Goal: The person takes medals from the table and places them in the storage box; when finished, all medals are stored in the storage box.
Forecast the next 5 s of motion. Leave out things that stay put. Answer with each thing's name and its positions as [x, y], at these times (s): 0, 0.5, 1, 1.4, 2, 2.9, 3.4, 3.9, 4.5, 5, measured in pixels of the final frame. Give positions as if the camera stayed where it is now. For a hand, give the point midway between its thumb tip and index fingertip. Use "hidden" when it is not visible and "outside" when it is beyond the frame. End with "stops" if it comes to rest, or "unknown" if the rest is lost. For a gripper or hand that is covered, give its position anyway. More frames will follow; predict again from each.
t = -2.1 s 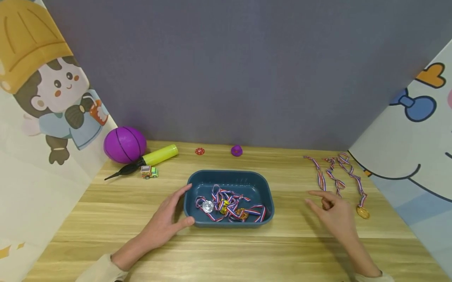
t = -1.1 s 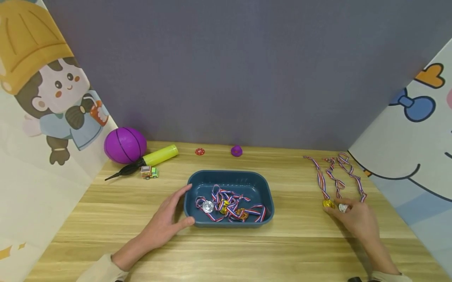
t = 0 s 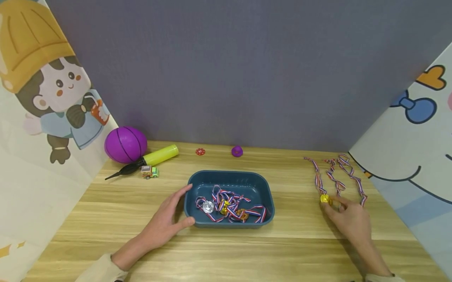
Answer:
gold medal with striped ribbon: [326, 199] [330, 190] [329, 180] [322, 172] [315, 165] [312, 157] [285, 169] [260, 186] [249, 198] [253, 206]
right hand: [331, 203] [335, 192] [334, 182] [326, 174] [319, 167] [318, 159] [288, 172] [262, 189] [250, 201] [256, 204]

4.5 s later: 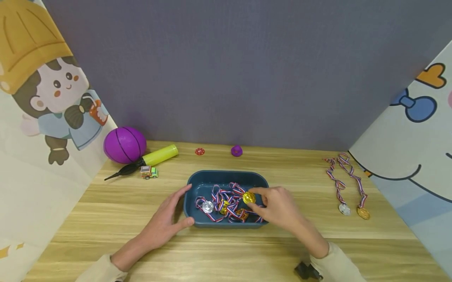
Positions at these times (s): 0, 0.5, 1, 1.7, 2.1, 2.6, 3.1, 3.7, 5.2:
right hand: [250, 201] [256, 204] [258, 199] [284, 194] [299, 195] [314, 193] [334, 191] [355, 195] [346, 211]

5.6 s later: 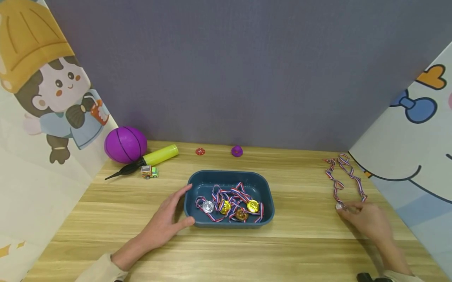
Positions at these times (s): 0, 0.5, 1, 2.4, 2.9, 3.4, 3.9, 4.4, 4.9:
silver medal with striped ribbon: [340, 207] [339, 200] [342, 195] [333, 170] [332, 161] [328, 150] [307, 154] [268, 167] [245, 187]
right hand: [345, 209] [344, 203] [344, 195] [338, 170] [337, 162] [333, 151] [312, 154] [268, 170] [245, 189]

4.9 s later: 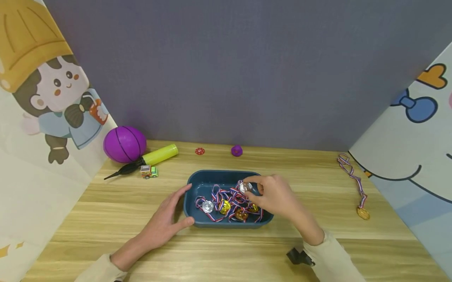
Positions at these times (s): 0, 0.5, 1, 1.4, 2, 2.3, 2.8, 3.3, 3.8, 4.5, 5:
silver medal with striped ribbon: [245, 187] [240, 196] stops
bronze medal with striped ribbon: hidden hidden hidden hidden hidden hidden hidden hidden [362, 212] [361, 212] [351, 205]
right hand: [245, 189] [239, 198] [246, 194] [263, 188] [291, 190] [307, 193] [337, 196] [359, 204] [370, 212] [367, 214] [357, 207]

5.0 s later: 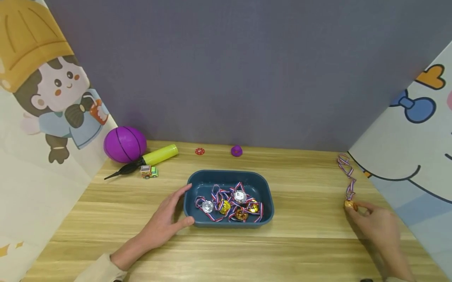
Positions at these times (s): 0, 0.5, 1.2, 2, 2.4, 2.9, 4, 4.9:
bronze medal with striped ribbon: [350, 205] [346, 198] [342, 188] [330, 172] [321, 176] [313, 184] [308, 196] [299, 181]
right hand: [356, 207] [352, 202] [347, 191] [334, 174] [324, 177] [318, 187] [312, 199] [302, 184]

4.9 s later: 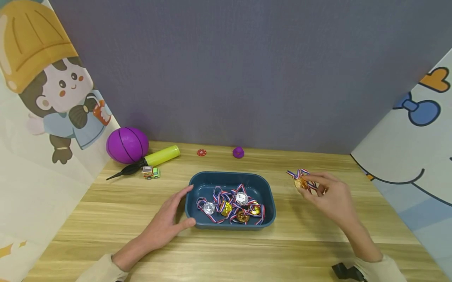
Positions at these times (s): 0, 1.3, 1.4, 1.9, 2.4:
bronze medal with striped ribbon: [301, 183] [224, 205] [221, 206] [216, 209] [214, 213]
right hand: [304, 187] [225, 208] [221, 209] [216, 213] [216, 214]

